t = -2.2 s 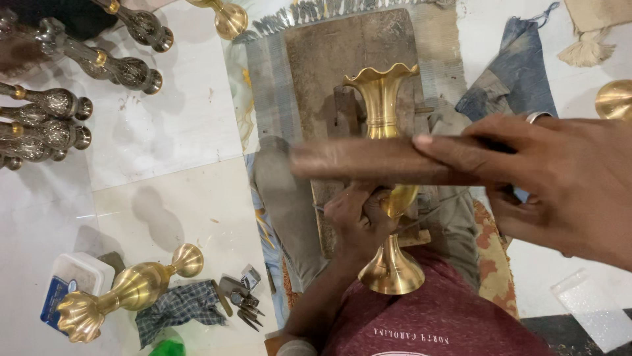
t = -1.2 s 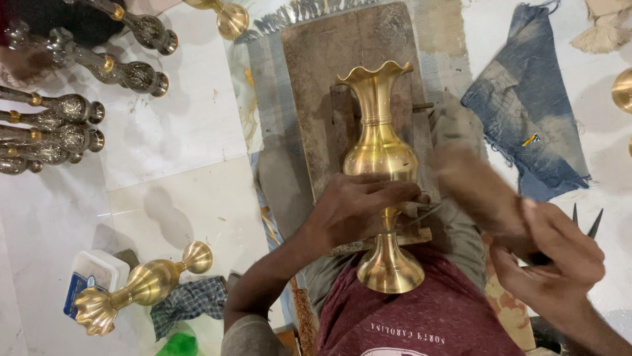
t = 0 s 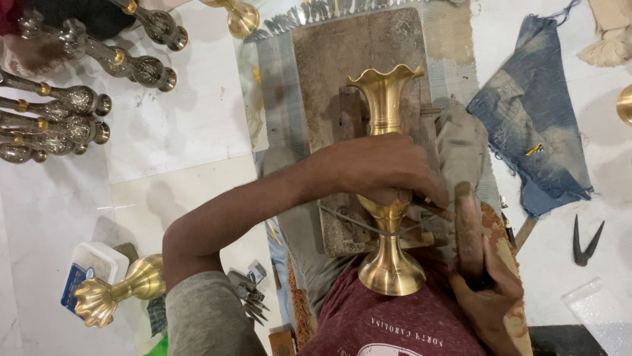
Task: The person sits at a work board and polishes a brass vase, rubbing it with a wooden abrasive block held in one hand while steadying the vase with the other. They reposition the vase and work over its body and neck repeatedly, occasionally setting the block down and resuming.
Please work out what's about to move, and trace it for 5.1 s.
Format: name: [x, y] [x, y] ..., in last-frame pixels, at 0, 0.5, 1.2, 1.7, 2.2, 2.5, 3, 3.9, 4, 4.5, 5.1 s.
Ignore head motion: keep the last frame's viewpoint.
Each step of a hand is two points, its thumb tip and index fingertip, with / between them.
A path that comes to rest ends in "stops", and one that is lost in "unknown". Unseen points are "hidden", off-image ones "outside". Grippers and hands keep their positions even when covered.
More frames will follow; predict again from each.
wooden mallet stick: [470, 237] [522, 245] [487, 159] [447, 155] [436, 162] [429, 137] [456, 154] [497, 218] [514, 250] [480, 243] [519, 263]
small metal chisel: [433, 209] [430, 201] [385, 174] [364, 194] [363, 199] [371, 185] [368, 189] [417, 188] [420, 199] [423, 198] [414, 196]
left hand: [414, 196]/[446, 201] [417, 199]/[441, 198] [385, 187]/[387, 162] [370, 186]/[377, 172] [372, 189]/[368, 167] [378, 187]/[383, 172] [379, 181]/[388, 167] [407, 201]/[425, 181] [406, 208]/[430, 193] [399, 196]/[434, 197] [401, 198]/[429, 198]
right hand: [453, 271]/[477, 244] [481, 258]/[501, 243] [540, 201]/[507, 132] [511, 170]/[440, 125] [505, 174]/[424, 131] [501, 168]/[437, 125] [503, 179]/[446, 130] [507, 247]/[538, 219] [495, 260]/[527, 242] [462, 276]/[495, 242] [498, 268]/[524, 253]

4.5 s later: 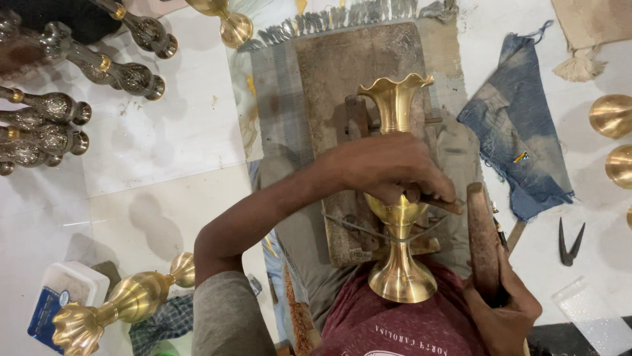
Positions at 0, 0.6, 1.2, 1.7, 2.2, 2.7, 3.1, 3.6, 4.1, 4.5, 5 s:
wooden mallet stick: [485, 247] [524, 265] [481, 116] [457, 124] [479, 114] [437, 130] [403, 122] [447, 123] [438, 125] [508, 101] [501, 214]
small metal chisel: [438, 204] [427, 201] [381, 178] [385, 174] [381, 175] [365, 193] [369, 193] [372, 191] [376, 192] [352, 176] [363, 209]
left hand: [413, 202]/[450, 202] [414, 204]/[444, 203] [385, 180]/[393, 164] [383, 174]/[394, 158] [388, 181]/[394, 167] [377, 181]/[381, 172] [374, 183]/[379, 176] [375, 181]/[386, 175] [383, 187]/[388, 180] [366, 183]/[353, 164] [375, 210]/[369, 200]
right hand: [469, 280]/[500, 245] [504, 271]/[528, 254] [543, 159]/[500, 104] [506, 168]/[471, 108] [539, 158]/[479, 103] [512, 136]/[410, 113] [494, 129]/[399, 106] [490, 130]/[402, 109] [484, 144]/[393, 115] [484, 149]/[496, 126] [482, 237]/[491, 222]

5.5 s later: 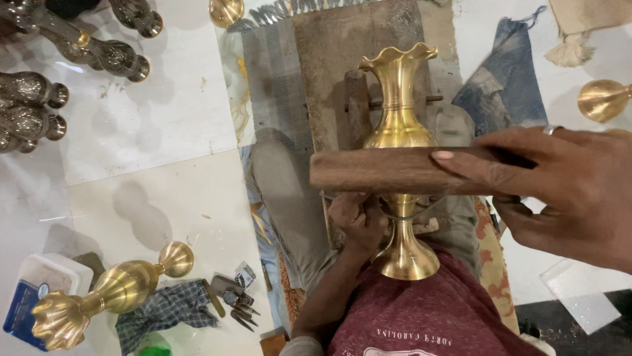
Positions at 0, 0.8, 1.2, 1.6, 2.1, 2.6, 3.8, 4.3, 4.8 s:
wooden mallet stick: [444, 171] [444, 175] [458, 178] [524, 195] [501, 188] [479, 185] [475, 192] [494, 179] [492, 201]
left hand: [369, 193]/[376, 190] [380, 196]/[375, 195] [379, 192]/[382, 188] [389, 199]/[401, 185] [389, 196]/[391, 183] [387, 201]/[379, 204] [401, 192]/[394, 183] [392, 189]/[397, 178] [428, 195]/[428, 174]
right hand: [495, 197]/[440, 158] [467, 202]/[382, 183] [512, 199]/[435, 161] [534, 232]/[542, 167] [539, 224]/[512, 168] [520, 211]/[438, 180] [522, 216]/[442, 176] [537, 214]/[472, 162] [525, 231]/[516, 196]

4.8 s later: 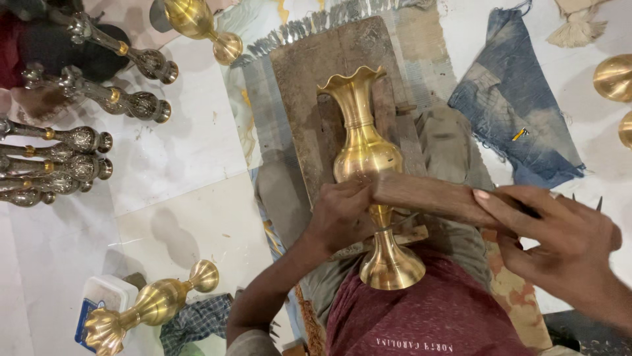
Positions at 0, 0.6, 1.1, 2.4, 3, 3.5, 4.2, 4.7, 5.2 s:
wooden mallet stick: [469, 206] [460, 240] [432, 209] [434, 210] [457, 192] [454, 222] [413, 309] [413, 309] [450, 192]
small metal chisel: hidden [353, 183] hidden hidden hidden [408, 196] [335, 171] [343, 195] [351, 200]
left hand: [395, 206]/[393, 186] [361, 180]/[370, 168] [359, 212]/[355, 196] [378, 209]/[370, 201] [369, 207]/[379, 194] [399, 210]/[422, 189] [349, 176]/[342, 161] [355, 198]/[353, 187] [347, 202]/[357, 188]
right hand: [508, 234]/[487, 199] [461, 276]/[481, 237] [458, 237]/[442, 194] [457, 228]/[378, 204] [501, 222]/[474, 167] [469, 260]/[491, 215] [432, 306]/[426, 270] [412, 298]/[394, 277] [459, 241]/[447, 179]

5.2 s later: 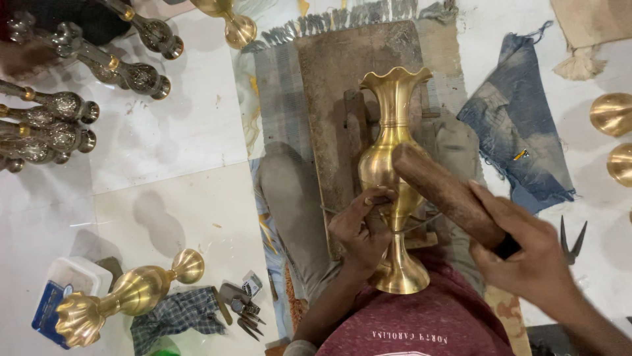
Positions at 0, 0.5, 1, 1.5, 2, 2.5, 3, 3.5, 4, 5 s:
wooden mallet stick: [459, 203] [438, 182] [443, 178] [446, 196] [451, 195] [454, 185] [467, 216] [496, 272] [464, 242] [465, 197]
small metal chisel: [375, 200] hidden hidden hidden hidden hidden hidden [431, 209] [382, 183] hidden
left hand: [369, 201]/[383, 188] [376, 210]/[377, 198] [374, 209]/[372, 194] [370, 209]/[370, 194] [372, 208]/[376, 192] [383, 209]/[393, 184] [411, 212]/[409, 197] [427, 219]/[443, 211] [402, 180]/[404, 170] [385, 206]/[378, 199]
right hand: [476, 250]/[471, 188] [489, 214]/[400, 181] [493, 205]/[408, 163] [474, 231]/[390, 192] [498, 228]/[415, 180] [509, 221]/[469, 165] [507, 241]/[512, 202] [484, 275]/[508, 255] [461, 267]/[489, 236] [510, 229]/[436, 187]

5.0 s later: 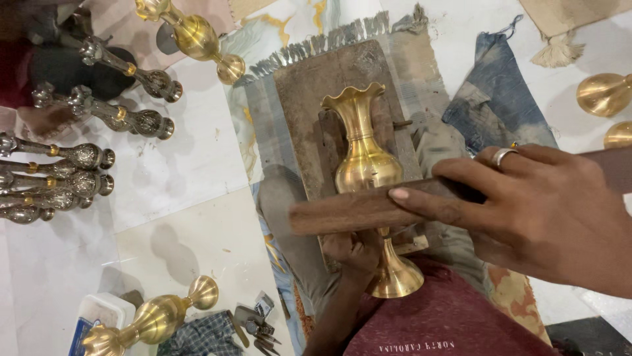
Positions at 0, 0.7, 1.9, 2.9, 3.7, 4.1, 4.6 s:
wooden mallet stick: [444, 198] [457, 201] [486, 202] [460, 213] [488, 218] [477, 199] [485, 224]
small metal chisel: hidden hidden hidden [374, 199] hidden hidden [290, 233]
left hand: [367, 215]/[359, 209] [359, 215]/[355, 204] [390, 216]/[395, 191] [376, 202]/[388, 187] [384, 222]/[372, 215] [381, 219]/[385, 207] [300, 236]/[285, 226]
right hand: [473, 225]/[395, 193] [455, 222]/[388, 202] [505, 235]/[491, 183] [468, 254]/[479, 214] [497, 239]/[459, 202] [504, 226]/[479, 183] [451, 260]/[456, 248]

